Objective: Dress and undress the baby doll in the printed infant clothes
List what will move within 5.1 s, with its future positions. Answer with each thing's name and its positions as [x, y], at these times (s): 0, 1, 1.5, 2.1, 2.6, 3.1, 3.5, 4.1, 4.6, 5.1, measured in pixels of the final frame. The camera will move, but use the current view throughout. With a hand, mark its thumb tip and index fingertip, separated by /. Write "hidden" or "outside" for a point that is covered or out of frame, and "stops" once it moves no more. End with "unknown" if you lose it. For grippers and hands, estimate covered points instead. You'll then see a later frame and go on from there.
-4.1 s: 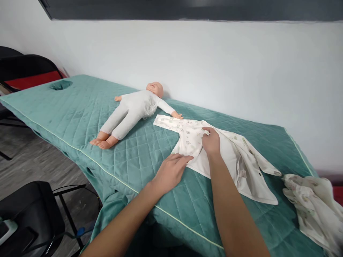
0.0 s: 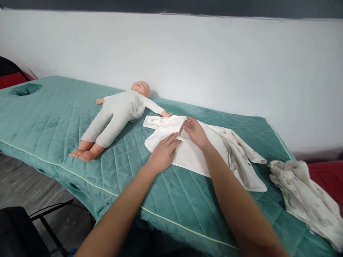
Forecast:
left hand: [174, 148]/[182, 142] [173, 147]/[177, 144] [172, 147]/[177, 145] [172, 148]/[176, 145] [172, 147]/[176, 145] [171, 147]/[176, 140] [171, 147]/[177, 142] [208, 146]/[209, 145] [229, 125]/[223, 131] [234, 127]/[232, 132]
right hand: [184, 126]/[185, 118] [257, 143]/[254, 142] [254, 141]/[250, 139] [261, 153]/[263, 143] [234, 143]/[237, 136] [237, 138]/[239, 140] [243, 135]/[241, 140] [242, 134]/[239, 140] [242, 137]/[247, 135] [225, 143]/[228, 130]

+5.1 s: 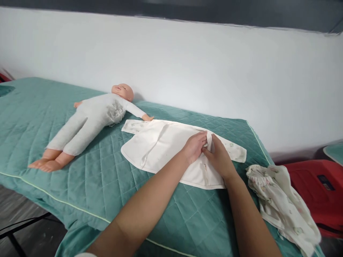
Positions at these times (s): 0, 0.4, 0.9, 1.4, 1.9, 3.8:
white printed infant shirt: [181, 151] [182, 151] [183, 152] [183, 151] [182, 149] [203, 153]
left hand: [210, 131]/[208, 135] [206, 144]/[212, 146] [209, 149]/[209, 147] [204, 144]/[209, 134] [191, 146]/[191, 138] [75, 104]/[92, 110]
right hand: [203, 147]/[207, 133] [218, 148]/[216, 133] [217, 149]/[210, 134] [206, 144]/[208, 133] [192, 151]/[190, 138] [119, 88]/[137, 90]

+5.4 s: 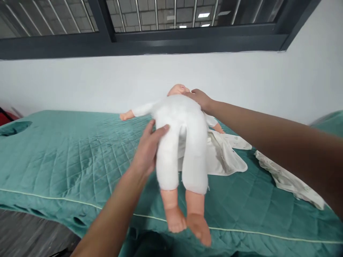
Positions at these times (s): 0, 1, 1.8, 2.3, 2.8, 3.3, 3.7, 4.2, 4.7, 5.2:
baby doll with white cloth body: [181, 121] [210, 143] [212, 147] [213, 146] [214, 147] [213, 148] [212, 148] [212, 145] stops
white printed infant shirt: [217, 150] [217, 150] [190, 158] [190, 156] [189, 154] [185, 153] [180, 153] [184, 154] [182, 155] [180, 156]
left hand: [169, 124]/[165, 115] [190, 144]/[195, 143] [170, 133]/[164, 130] [165, 128]/[164, 131] [145, 127]/[142, 127] [165, 148]/[163, 150] [147, 149]/[147, 148] [169, 135]/[168, 133] [163, 133]/[162, 131] [174, 135]/[174, 135]
right hand: [182, 91]/[187, 92] [193, 123]/[193, 117] [178, 132]/[178, 127] [180, 124]/[182, 121] [180, 127]/[182, 124] [179, 130]/[180, 127] [177, 132]/[180, 130] [177, 130]/[180, 128] [176, 134]/[181, 133] [176, 133]/[178, 130]

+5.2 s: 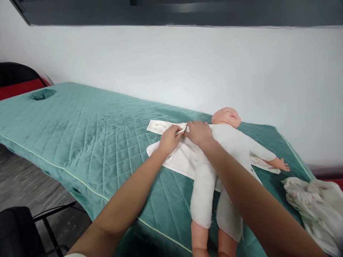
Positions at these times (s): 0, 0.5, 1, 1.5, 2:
baby doll with white cloth body: [223, 154] [223, 150] [222, 150] [209, 146] [200, 145]
white printed infant shirt: [185, 153] [188, 153] [188, 154] [181, 152] [186, 144]
left hand: [182, 132]/[182, 132] [181, 132]/[179, 133] [182, 132]/[180, 134] [185, 127]/[187, 129] [192, 119]/[194, 123]
right hand: [184, 130]/[189, 127] [250, 141]/[251, 142] [246, 140]/[247, 136] [235, 139]/[240, 131] [218, 143]/[225, 133]

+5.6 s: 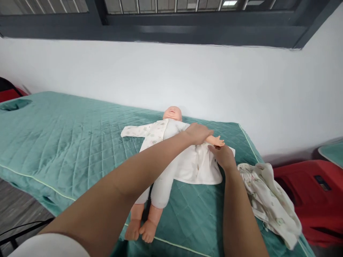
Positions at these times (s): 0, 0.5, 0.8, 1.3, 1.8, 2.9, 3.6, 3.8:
white printed infant shirt: [189, 158] [188, 147] [182, 146] [168, 142] [166, 142] [170, 142] [162, 140] [160, 140]
left hand: [202, 138]/[206, 138] [201, 144]/[200, 145] [200, 143]/[200, 141] [187, 128]/[186, 123] [183, 133]/[187, 126] [168, 121]/[170, 119] [141, 152]/[145, 152] [141, 160]/[144, 159]
right hand: [208, 147]/[213, 149] [240, 135]/[244, 145] unknown

